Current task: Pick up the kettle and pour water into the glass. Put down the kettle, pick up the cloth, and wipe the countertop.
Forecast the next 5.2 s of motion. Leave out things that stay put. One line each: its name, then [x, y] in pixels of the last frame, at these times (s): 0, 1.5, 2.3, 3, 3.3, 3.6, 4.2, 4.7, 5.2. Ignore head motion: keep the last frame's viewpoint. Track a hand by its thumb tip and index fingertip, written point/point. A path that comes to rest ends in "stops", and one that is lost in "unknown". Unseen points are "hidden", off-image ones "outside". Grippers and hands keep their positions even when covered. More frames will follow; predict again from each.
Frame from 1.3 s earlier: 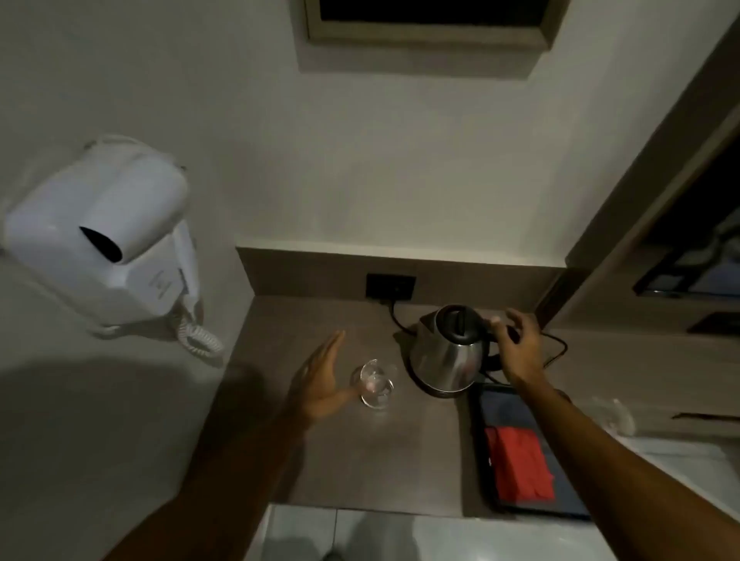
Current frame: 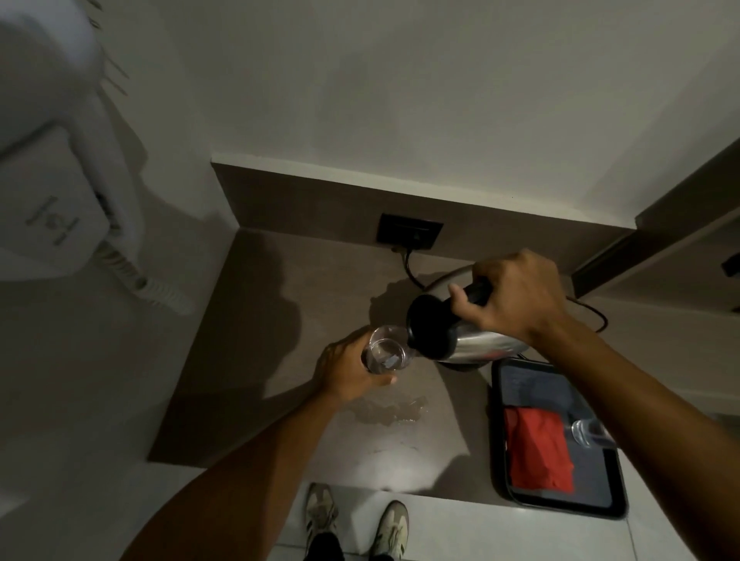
steel electric kettle with black handle: [468, 324] [479, 306] [476, 307] [474, 335] [481, 334] [474, 321] [481, 320] [486, 316] [486, 316]
red cloth: [539, 449] [539, 449] [539, 449] [539, 449] [539, 449] [539, 449] [539, 449] [539, 449] [534, 433]
left hand: [401, 379]/[382, 329] [398, 378]/[379, 334] [397, 380]/[379, 336] [399, 382]/[380, 327] [398, 378]/[380, 327] [398, 380]/[381, 326] [400, 383]/[382, 327] [400, 385]/[385, 328] [374, 389]/[355, 338]
right hand: [451, 281]/[485, 299] [398, 278]/[454, 282] [390, 278]/[442, 284] [486, 283]/[504, 312] [550, 297]/[536, 317] [550, 298]/[539, 321] [567, 295]/[554, 318] [551, 371]/[569, 359] [517, 448]/[539, 421]

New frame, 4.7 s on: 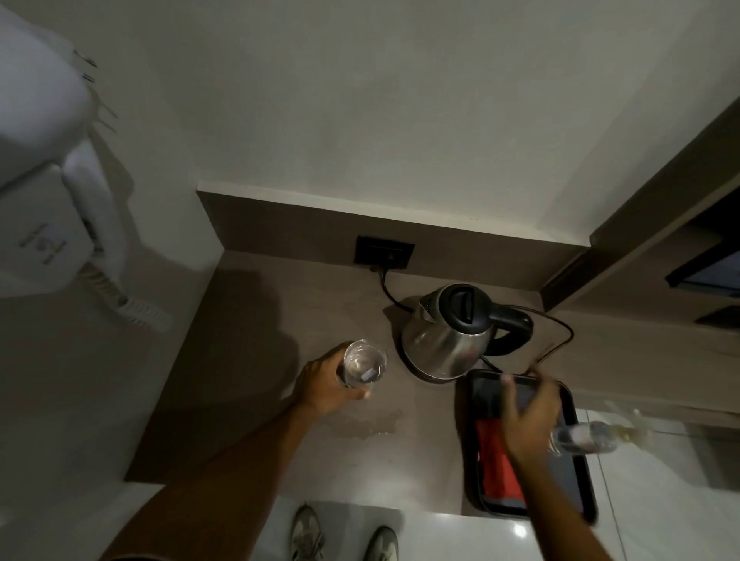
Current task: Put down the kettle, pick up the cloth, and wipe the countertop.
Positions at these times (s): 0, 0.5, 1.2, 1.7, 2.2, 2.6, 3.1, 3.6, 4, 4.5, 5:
red cloth: [502, 463] [505, 443] [406, 409] [302, 395] [408, 397] [284, 385] [403, 397] [289, 411] [412, 399] [293, 421] [464, 420]
left hand: [373, 397]/[360, 343] [348, 402]/[330, 353] [277, 398]/[268, 363] [258, 391]/[265, 359] [261, 389]/[265, 362] [255, 388]/[263, 361] [255, 385]/[260, 359] [254, 386]/[261, 361] [255, 385]/[260, 359] [257, 387]/[263, 364] [264, 387]/[264, 363]
right hand: [510, 378]/[530, 367] [489, 457]/[510, 430] [403, 424]/[421, 398] [280, 411]/[310, 391] [397, 413]/[423, 393] [263, 412]/[292, 375] [389, 427]/[414, 392] [266, 450]/[296, 405] [404, 421]/[428, 392] [269, 466]/[296, 415] [462, 462]/[471, 416]

